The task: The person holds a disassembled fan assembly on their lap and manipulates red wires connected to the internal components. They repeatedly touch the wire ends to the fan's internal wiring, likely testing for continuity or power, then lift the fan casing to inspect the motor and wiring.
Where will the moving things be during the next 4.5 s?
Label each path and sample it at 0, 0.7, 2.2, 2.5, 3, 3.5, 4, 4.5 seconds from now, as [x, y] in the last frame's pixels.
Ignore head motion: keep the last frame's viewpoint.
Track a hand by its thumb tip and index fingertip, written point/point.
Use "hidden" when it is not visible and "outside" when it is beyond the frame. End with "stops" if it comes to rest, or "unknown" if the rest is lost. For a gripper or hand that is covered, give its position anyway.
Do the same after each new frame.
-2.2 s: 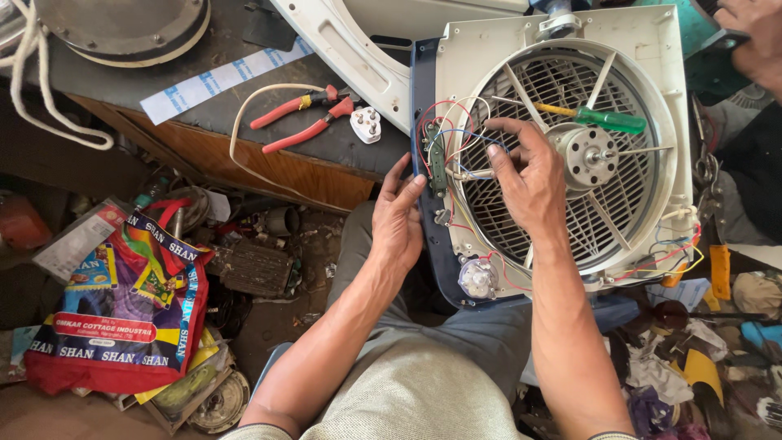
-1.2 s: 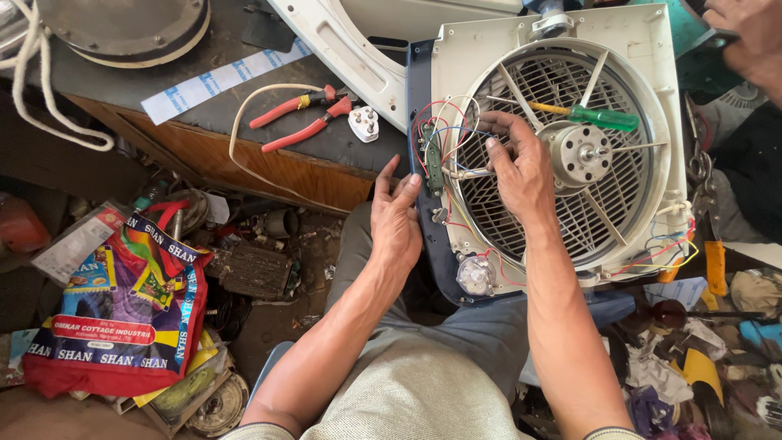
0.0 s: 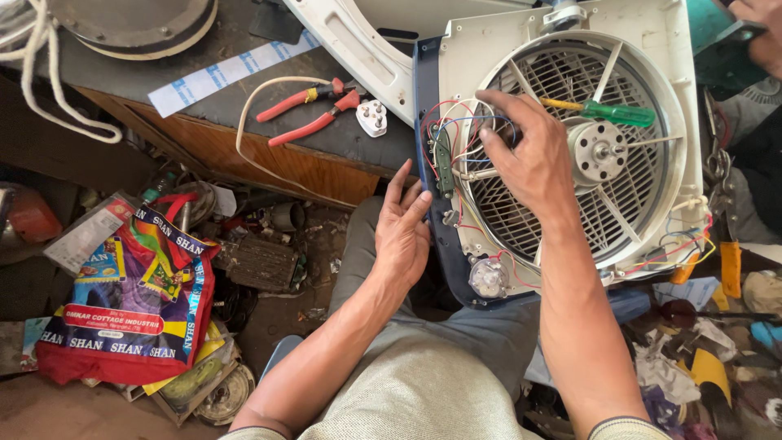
bundle of red, white and blue wires: [464, 132] [469, 158] [468, 142] [465, 148] [463, 164] [473, 155] [470, 147] [464, 140]
right hand: [484, 130]/[484, 95] [479, 199]/[499, 145] [489, 146]/[502, 118] [490, 162]/[497, 146] [484, 203]/[489, 190] [497, 194]/[512, 171] [479, 179]/[500, 135] [467, 166]/[476, 119]

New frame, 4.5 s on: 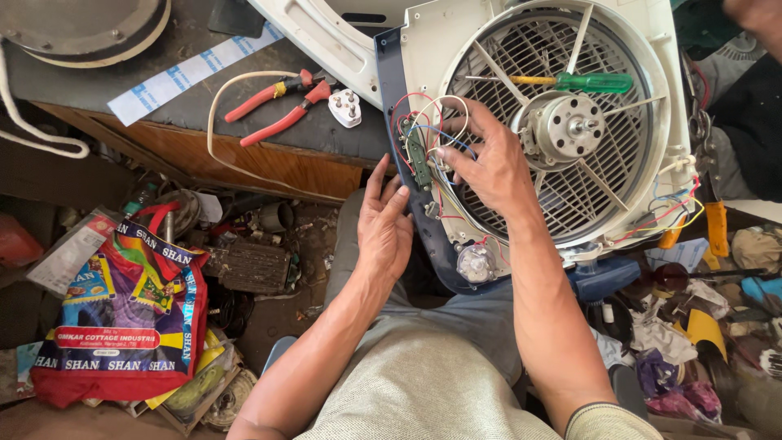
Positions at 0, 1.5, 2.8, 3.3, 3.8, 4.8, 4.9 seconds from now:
left hand: [406, 190]/[387, 155] [409, 189]/[388, 153] [408, 189]/[387, 152] [409, 189]/[386, 152] [410, 189]/[387, 151] [437, 210]/[398, 157] [439, 211]/[398, 157]
right hand: [441, 151]/[446, 102] [451, 141]/[454, 127] [448, 152]/[467, 133] [436, 166]/[458, 136] [441, 164]/[455, 138] stops

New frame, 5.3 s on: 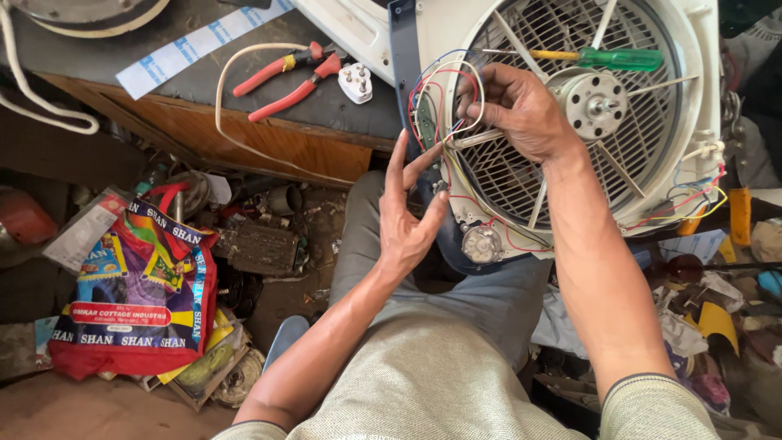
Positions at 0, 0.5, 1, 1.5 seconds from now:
left hand: [445, 197]/[399, 131] [450, 202]/[415, 139] [445, 216]/[458, 206] [443, 215]/[457, 205]
right hand: [473, 109]/[466, 91] [486, 98]/[467, 85] [476, 92]/[466, 65] [481, 87]/[472, 61]

